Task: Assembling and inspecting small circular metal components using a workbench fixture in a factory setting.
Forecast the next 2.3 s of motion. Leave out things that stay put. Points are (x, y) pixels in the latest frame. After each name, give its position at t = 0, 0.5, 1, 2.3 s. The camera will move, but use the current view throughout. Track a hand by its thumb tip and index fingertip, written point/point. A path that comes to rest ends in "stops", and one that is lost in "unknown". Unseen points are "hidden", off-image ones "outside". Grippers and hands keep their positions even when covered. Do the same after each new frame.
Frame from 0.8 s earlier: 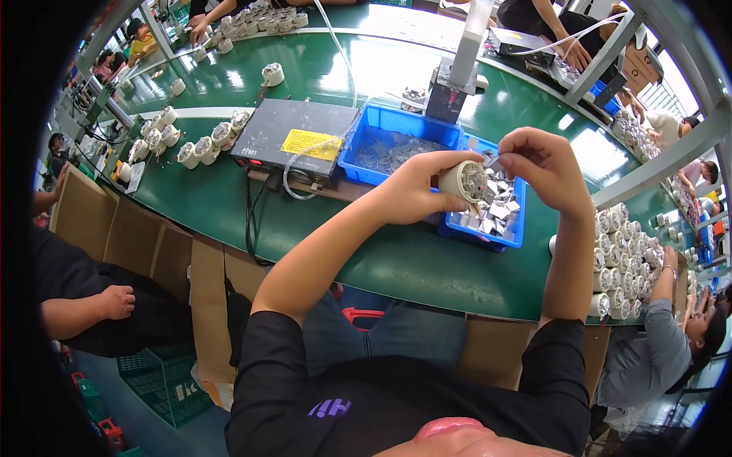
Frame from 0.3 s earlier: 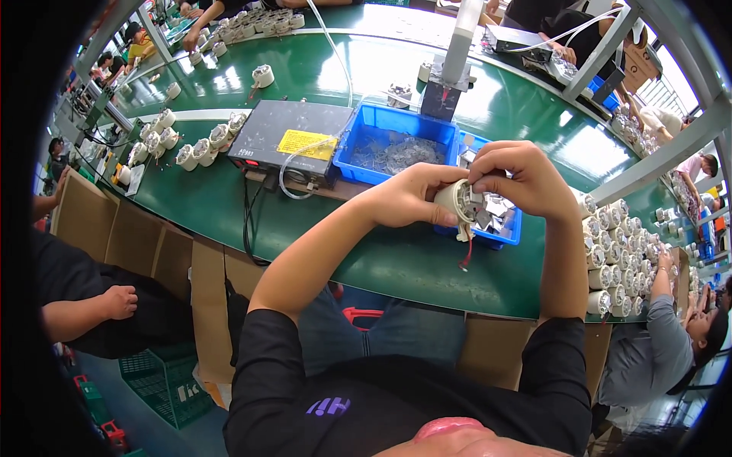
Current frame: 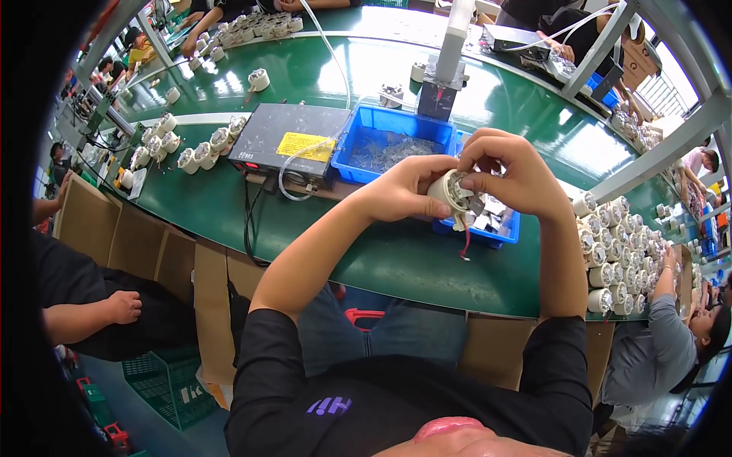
white round plastic housing with red wire: (451, 193) (445, 152) (443, 157) (439, 117)
small gray metal plate: (464, 181) (469, 151) hidden hidden
left hand: (446, 220)/(468, 175) (454, 187)/(441, 131) (450, 177)/(453, 134) (451, 144)/(433, 97)
right hand: (470, 183)/(464, 173) (470, 165)/(466, 147) (463, 166)/(458, 150) (471, 128)/(463, 122)

